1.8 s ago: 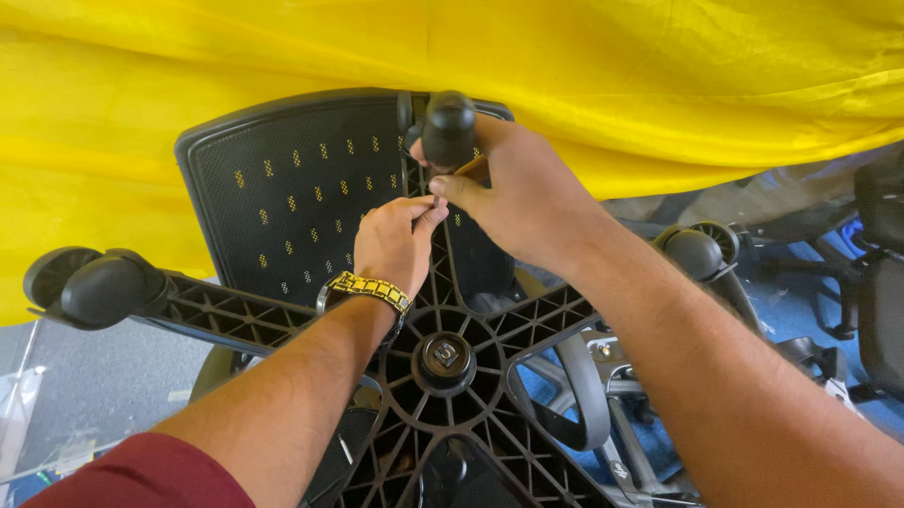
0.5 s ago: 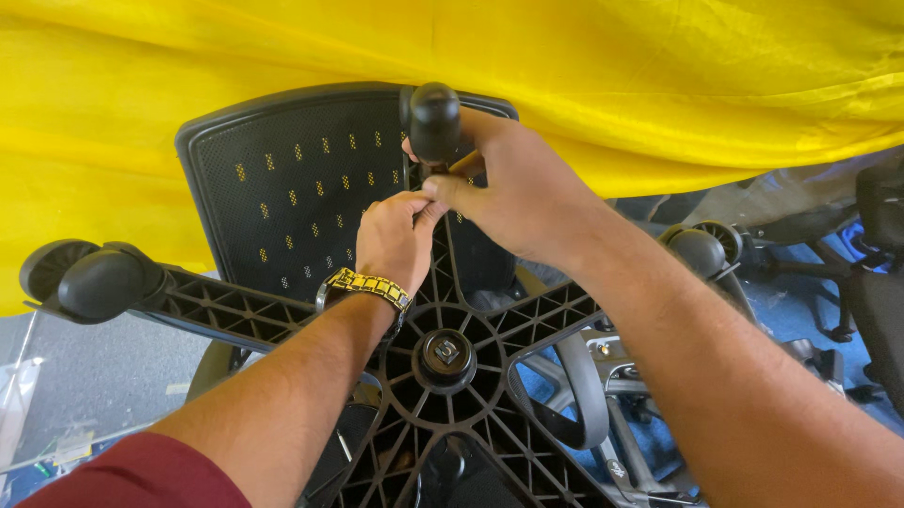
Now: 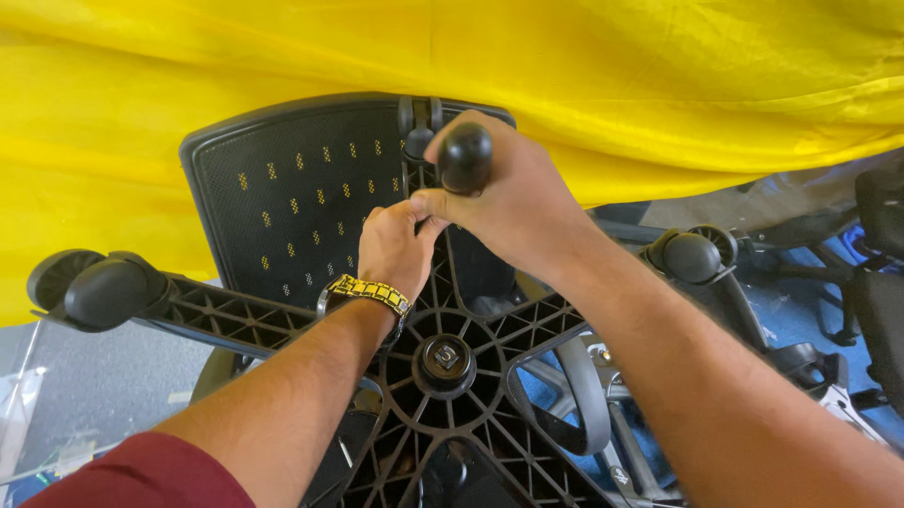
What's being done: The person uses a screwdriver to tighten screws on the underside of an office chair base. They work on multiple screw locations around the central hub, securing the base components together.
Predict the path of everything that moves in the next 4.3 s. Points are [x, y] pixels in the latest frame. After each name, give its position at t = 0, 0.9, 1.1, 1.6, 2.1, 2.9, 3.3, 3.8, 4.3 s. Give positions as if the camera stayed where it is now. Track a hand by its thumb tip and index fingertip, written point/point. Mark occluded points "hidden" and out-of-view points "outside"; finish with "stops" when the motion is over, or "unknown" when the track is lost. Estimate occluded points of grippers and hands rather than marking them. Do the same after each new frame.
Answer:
black-handled screwdriver: [460, 164] [437, 149] [456, 145] [464, 140] [462, 139] [481, 143] [481, 149] [461, 161] [489, 145]
right hand: [418, 206]/[437, 162] [412, 198]/[415, 165] [419, 190]/[441, 139] [435, 189]/[458, 148] [445, 186]/[445, 152] [440, 186]/[466, 159] [450, 195]/[457, 161] [448, 207]/[440, 181] [454, 186]/[461, 152]

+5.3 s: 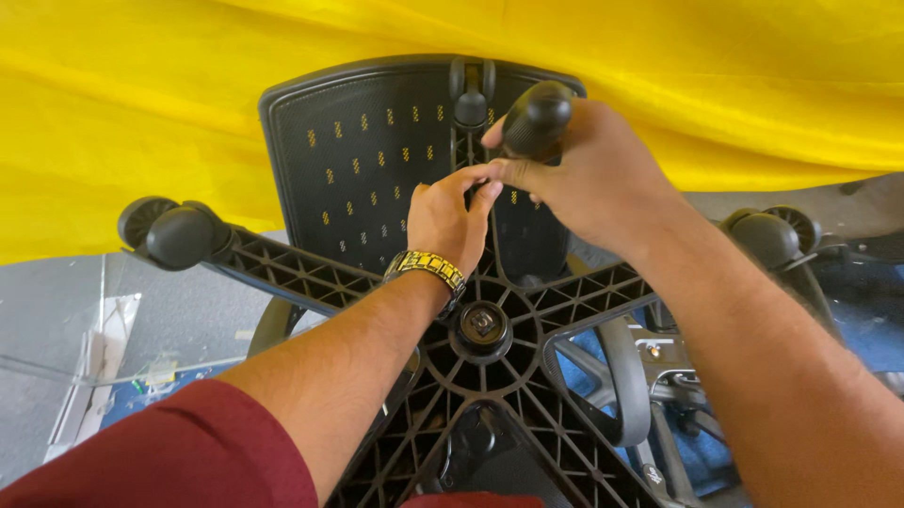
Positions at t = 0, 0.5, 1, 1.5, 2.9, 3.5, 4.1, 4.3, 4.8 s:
black-handled screwdriver: [530, 127] [547, 126] [553, 122] [570, 116] [557, 97] [546, 106] [559, 105] [553, 101] [543, 136]
right hand: [497, 171]/[501, 146] [516, 172]/[509, 147] [517, 171]/[512, 144] [521, 163]/[529, 138] [522, 152]/[520, 123] [515, 161]/[513, 128] [526, 169]/[521, 128] [530, 165]/[532, 133] [513, 183]/[502, 155]

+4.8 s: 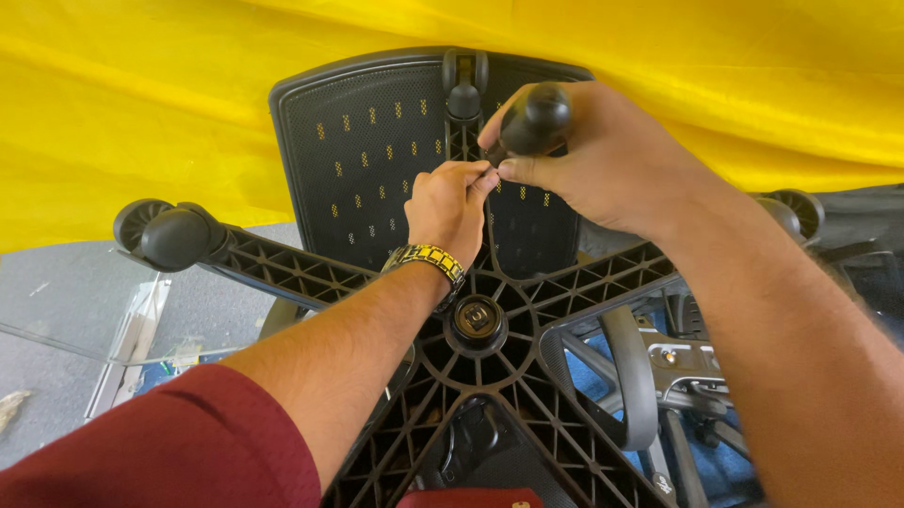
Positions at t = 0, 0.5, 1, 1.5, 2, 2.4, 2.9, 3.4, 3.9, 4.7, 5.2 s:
black-handled screwdriver: [530, 126] [528, 154] [500, 142] [513, 149] [502, 145] [504, 148] [500, 147] [497, 161] [489, 147] [519, 142] [515, 144]
left hand: [495, 176]/[490, 173] [486, 184]/[484, 169] [493, 185]/[480, 182] [490, 174]/[488, 181] [477, 177]/[484, 175] [488, 183]/[484, 176] [484, 185]/[486, 169] [477, 179]/[491, 176] [485, 182]/[482, 173] [482, 176]/[477, 169] [491, 180]/[478, 171]
right hand: [500, 173]/[489, 145] [463, 194]/[504, 147] [477, 186]/[504, 155] [493, 194]/[487, 153] [453, 182]/[492, 151] [467, 192]/[524, 153] [474, 196]/[491, 162] [474, 204]/[472, 159] [460, 182]/[495, 154] [467, 186]/[534, 161] [458, 182]/[527, 156]

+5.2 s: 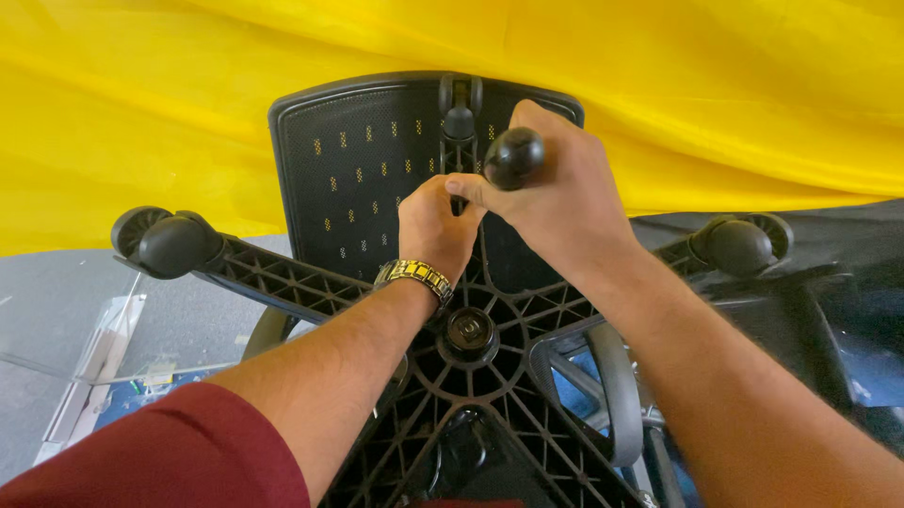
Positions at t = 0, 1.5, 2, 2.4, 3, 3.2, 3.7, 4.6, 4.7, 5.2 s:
black-handled screwdriver: [510, 162] [479, 158] [504, 166] [479, 146] [459, 156] [464, 158] [476, 144] [456, 151] [453, 148] [444, 150]
left hand: [484, 196]/[472, 188] [476, 190]/[470, 190] [474, 194]/[473, 182] [477, 195]/[467, 183] [478, 194]/[464, 197] [475, 195]/[458, 197] [469, 189]/[467, 190] [465, 189]/[456, 205] [465, 188]/[458, 207] [465, 186]/[461, 200]
right hand: [456, 196]/[520, 174] [466, 196]/[455, 162] [462, 202]/[484, 165] [453, 192]/[495, 153] [467, 195]/[460, 154] [461, 195]/[462, 166] [442, 187]/[499, 156] [456, 191]/[451, 157] [457, 187]/[454, 148] [444, 187]/[443, 152]

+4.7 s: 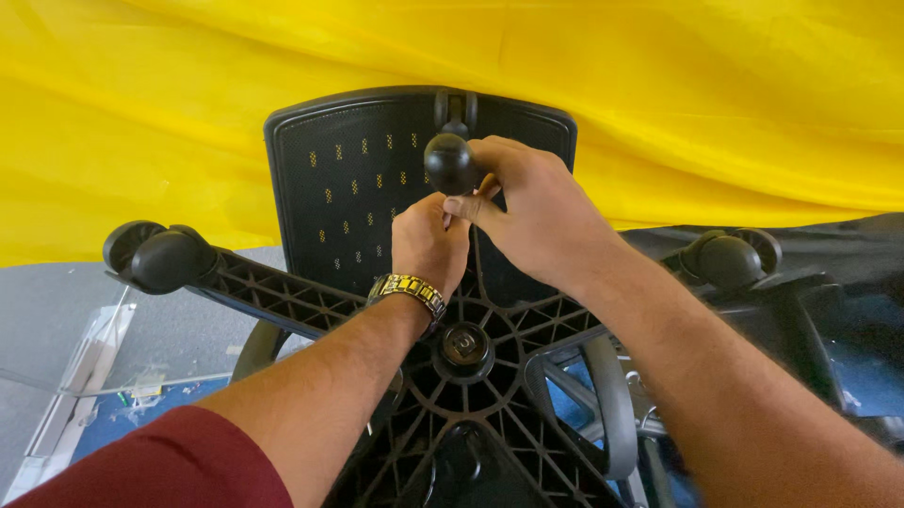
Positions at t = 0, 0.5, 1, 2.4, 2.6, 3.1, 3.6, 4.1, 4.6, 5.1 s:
black-handled screwdriver: [449, 168] [440, 170] [447, 161] [467, 165] [482, 183] [469, 189] [475, 183] [463, 173] [494, 170] [513, 195]
left hand: [461, 205]/[453, 222] [461, 203]/[456, 215] [469, 202]/[461, 210] [468, 206]/[464, 208] [470, 211]/[468, 206] [465, 210]/[466, 215] [464, 215]/[468, 215] [467, 207]/[462, 209] [477, 206]/[475, 212] [472, 211]/[478, 208]
right hand: [452, 206]/[450, 168] [440, 207]/[439, 172] [448, 200]/[453, 158] [439, 211]/[452, 174] [451, 219]/[449, 194] [445, 227]/[442, 198] [449, 229]/[469, 198] [439, 218]/[458, 188] [474, 208]/[486, 181] [456, 217]/[507, 187]

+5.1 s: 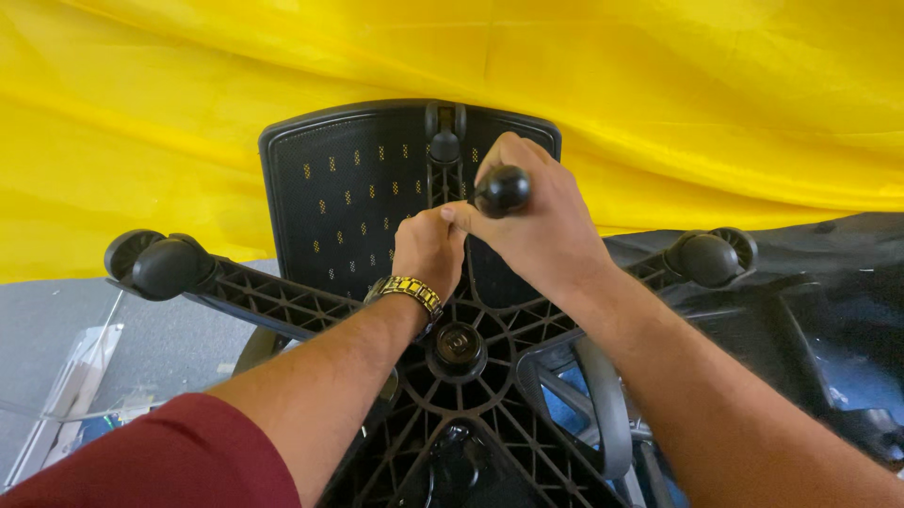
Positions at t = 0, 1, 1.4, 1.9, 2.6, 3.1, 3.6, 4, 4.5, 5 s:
black-handled screwdriver: [499, 195] [536, 262] [475, 255] [468, 236] [472, 216] [471, 218] [458, 212] stops
left hand: [462, 215]/[467, 212] [374, 320]/[374, 300] [376, 325]/[376, 303] [397, 313]/[389, 302] [395, 314]/[398, 299] [397, 316]/[396, 297] [395, 305]/[398, 292] stops
right hand: [445, 217]/[493, 188] [453, 278]/[466, 275] [417, 290]/[418, 272] [424, 285]/[418, 252] [425, 259]/[430, 236] [418, 257]/[436, 243] [407, 260]/[435, 244] [413, 256]/[426, 233] [414, 255]/[435, 241] [411, 256]/[438, 232]

